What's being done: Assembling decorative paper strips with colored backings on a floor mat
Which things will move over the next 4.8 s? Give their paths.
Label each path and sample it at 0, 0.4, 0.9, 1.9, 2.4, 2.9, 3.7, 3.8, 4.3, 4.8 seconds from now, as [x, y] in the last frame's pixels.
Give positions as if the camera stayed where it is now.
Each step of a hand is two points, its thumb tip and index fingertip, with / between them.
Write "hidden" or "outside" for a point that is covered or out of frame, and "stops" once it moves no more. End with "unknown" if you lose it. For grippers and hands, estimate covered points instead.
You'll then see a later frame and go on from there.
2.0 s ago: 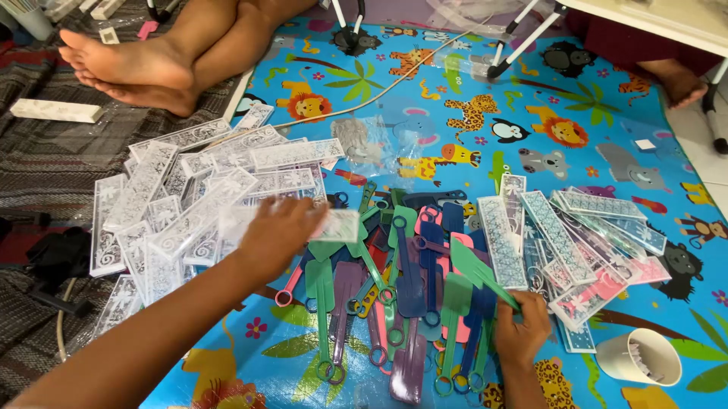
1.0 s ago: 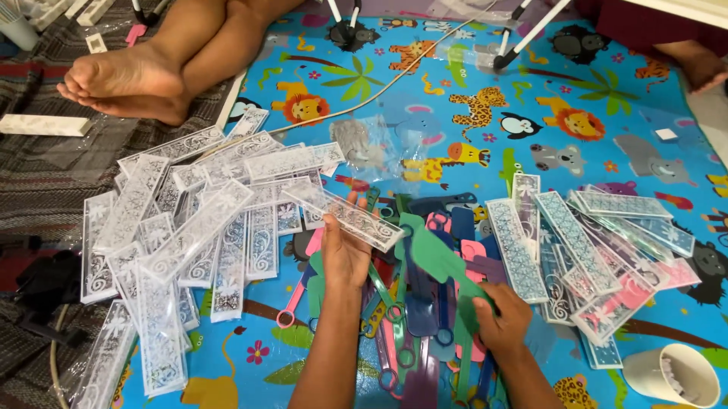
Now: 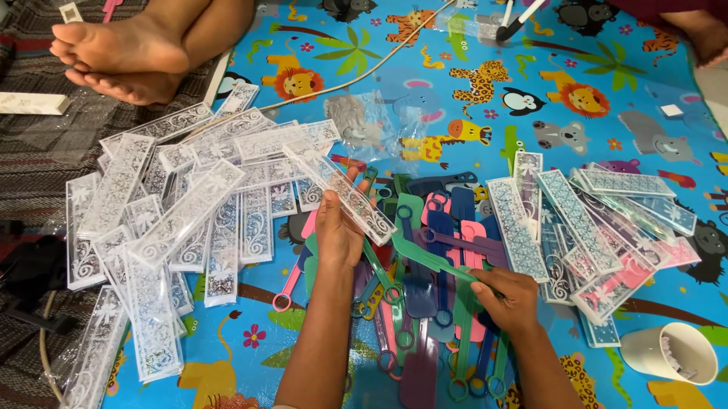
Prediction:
clear box with white floral pattern: [340, 193] [340, 196] [363, 196] [401, 215] [425, 221] [425, 228] [418, 232] [412, 232] [314, 181] [343, 183]
green plastic folding fan: [448, 269] [447, 273] [436, 283] [453, 270] [479, 278] [481, 282] [465, 282] [463, 281] [453, 259] [452, 249]
left hand: [329, 195]/[342, 172] [329, 196]/[345, 176] [356, 196]/[368, 179] [385, 208]/[409, 199] [466, 248]/[449, 223] [459, 249]/[447, 229] [450, 256]/[434, 229] [446, 248]/[425, 222] [353, 205]/[345, 169] [402, 230]/[376, 173]
right hand: [476, 283]/[469, 275] [474, 285]/[467, 278] [459, 290]/[453, 284] [474, 294]/[461, 269] [482, 275]/[481, 265] [480, 276]/[494, 268] [473, 276]/[477, 278] [473, 276]/[472, 271] [475, 281]/[470, 258] [475, 273]/[474, 254]

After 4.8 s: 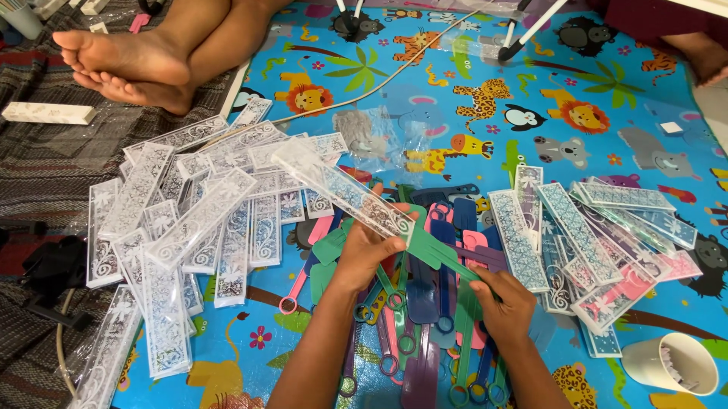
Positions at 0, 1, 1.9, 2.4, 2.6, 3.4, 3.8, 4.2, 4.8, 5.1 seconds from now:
clear box with white floral pattern: [345, 194] [376, 238] [409, 253] [445, 338] [441, 336] [440, 340] [446, 340] [456, 346] stops
green plastic folding fan: [452, 261] [412, 243] [409, 253] [445, 338] [438, 336] [440, 340] [446, 340] [456, 346] stops
left hand: [401, 240]/[378, 185] [448, 262]/[422, 225] [467, 288]/[463, 251] [482, 299]/[484, 265] [481, 303]/[476, 269] [463, 273]/[469, 270] [454, 267]/[457, 268] [464, 272]/[458, 273] [465, 273]/[458, 278] [466, 274]/[460, 279]
right hand: [474, 285]/[474, 267] [461, 291]/[500, 251] [484, 272]/[462, 266] [477, 272]/[470, 265] [479, 272]/[473, 269] [477, 276]/[467, 275] [473, 279]/[465, 268] [473, 276]/[470, 272] stops

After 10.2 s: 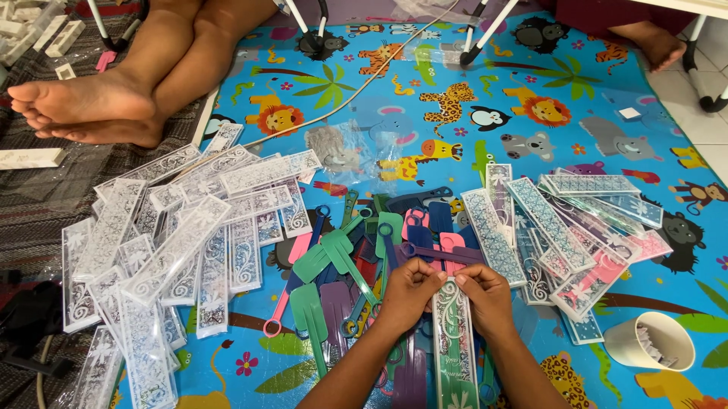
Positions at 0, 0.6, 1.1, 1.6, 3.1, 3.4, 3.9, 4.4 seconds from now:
clear box with white floral pattern: [454, 349] [444, 312] [416, 257] [433, 259] [428, 272] [434, 264] [506, 207] [506, 207]
green plastic folding fan: [454, 349] [446, 317] [419, 258] [435, 260] [430, 272] [436, 264] [506, 208] [506, 208]
left hand: [445, 275]/[437, 280] [400, 247]/[399, 251] [358, 234]/[357, 216] [384, 246]/[379, 229] [365, 276]/[390, 248] [369, 264]/[383, 232] [319, 230]/[316, 219] [394, 259]/[374, 241]
right hand: [458, 277]/[457, 276] [466, 280]/[442, 264] [467, 267]/[464, 255] [509, 257]/[487, 246] [498, 254]/[468, 249] [502, 251]/[474, 246] [534, 264]/[498, 248] [485, 265]/[471, 254]

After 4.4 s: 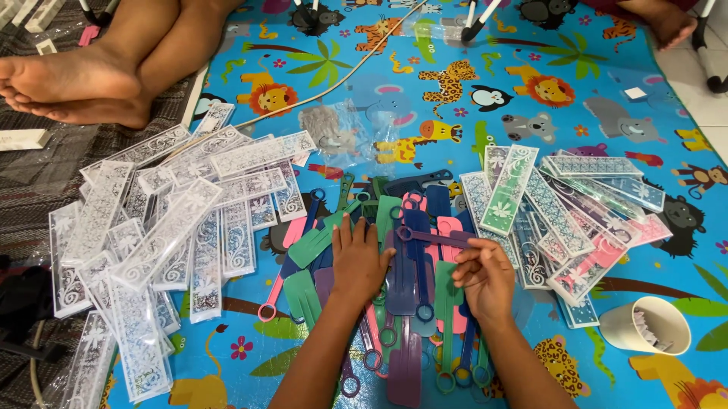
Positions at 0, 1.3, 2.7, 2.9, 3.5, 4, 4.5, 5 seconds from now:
green plastic folding fan: [386, 227] [386, 227] [386, 227] [386, 227] [386, 227] [376, 239] [363, 224] [408, 267]
left hand: [393, 246]/[372, 226] [387, 249]/[375, 253] [435, 262]/[396, 203] [477, 315]/[458, 238] [459, 307]/[459, 259] [371, 218]/[366, 205] [369, 206]/[362, 200] [417, 246]/[414, 224]
right hand: [487, 251]/[473, 241] [478, 257]/[464, 251] [482, 285]/[482, 230] [471, 290]/[468, 238] [458, 310]/[455, 244] [476, 263]/[470, 243] [420, 288]/[419, 283] [432, 276]/[448, 246]

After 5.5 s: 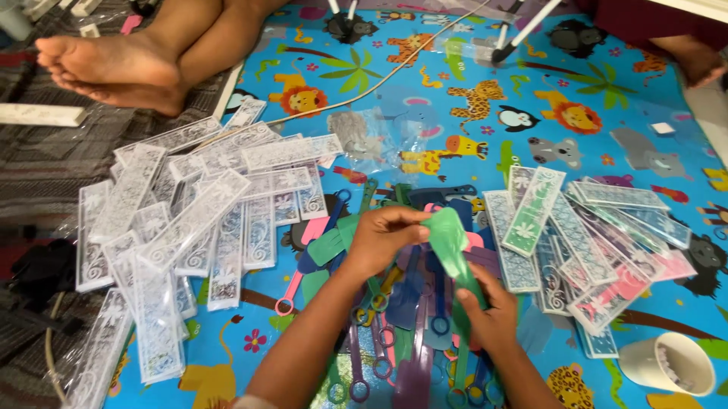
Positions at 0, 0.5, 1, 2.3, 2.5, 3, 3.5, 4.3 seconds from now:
green plastic folding fan: [460, 270] [471, 267] [510, 257] [495, 248] [501, 252] [446, 268] [441, 275] [413, 252]
clear box with white floral pattern: [195, 219] [193, 215] [416, 268] [409, 259] [404, 254] [324, 199] [324, 205] [370, 224]
left hand: [426, 230]/[428, 216] [224, 217]/[185, 199] [427, 272]/[430, 258] [464, 309]/[447, 266] [455, 306]/[441, 261] [341, 210]/[355, 198] [371, 244]/[371, 205] [417, 264]/[417, 231]
right hand: [462, 291]/[469, 264] [472, 284]/[476, 268] [473, 290]/[455, 279] [468, 281]/[451, 270] [469, 285]/[454, 273] [457, 290]/[456, 262] [452, 294]/[451, 270] [456, 286]/[463, 260]

